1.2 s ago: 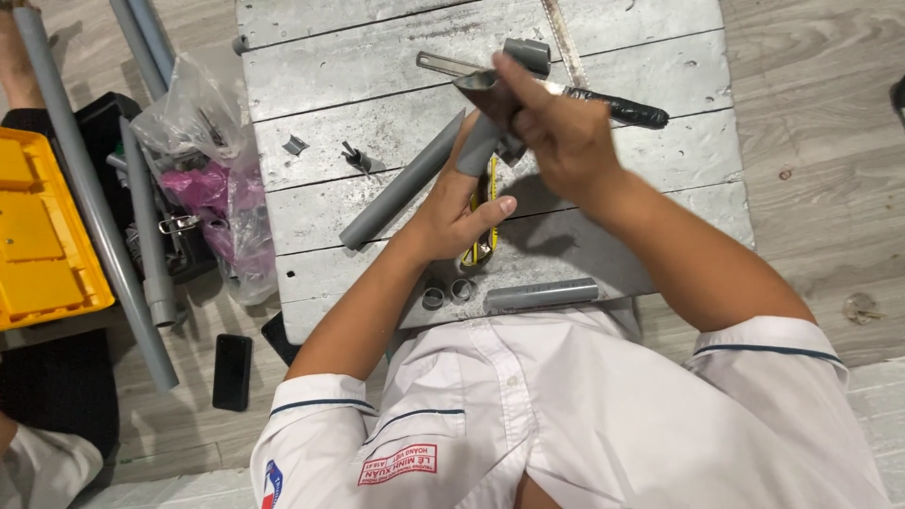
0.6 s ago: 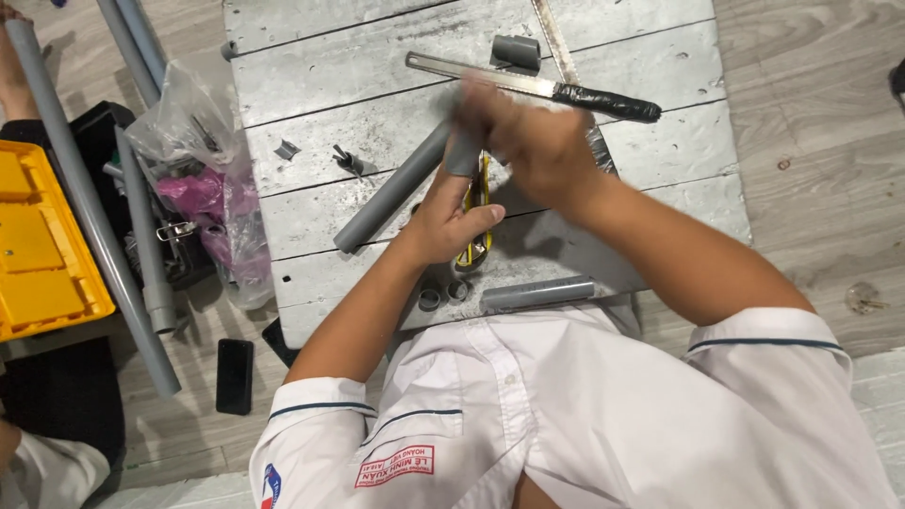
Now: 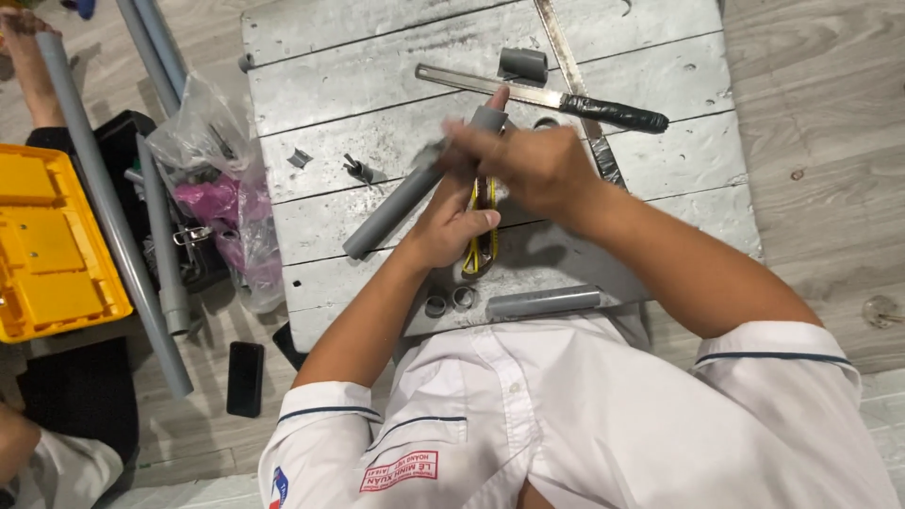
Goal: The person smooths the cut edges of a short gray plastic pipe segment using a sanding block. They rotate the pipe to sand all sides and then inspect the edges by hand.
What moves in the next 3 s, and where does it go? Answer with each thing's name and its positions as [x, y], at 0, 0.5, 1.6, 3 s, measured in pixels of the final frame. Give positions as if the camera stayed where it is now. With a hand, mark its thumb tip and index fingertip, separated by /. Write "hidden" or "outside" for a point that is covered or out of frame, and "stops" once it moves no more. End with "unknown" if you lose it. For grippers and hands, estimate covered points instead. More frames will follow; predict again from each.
short gray plastic pipe segment: [484, 127] [485, 126] [408, 122] [394, 103]
folded dark brown sandpaper: [450, 154] [446, 149] [525, 84] [506, 98]
left hand: [500, 215]/[500, 140] [499, 211]/[496, 199] [432, 131]/[405, 103] [318, 341]/[277, 355]
right hand: [488, 159]/[457, 118] [492, 146]/[467, 118] [532, 102]/[542, 71] [511, 116]/[522, 85]

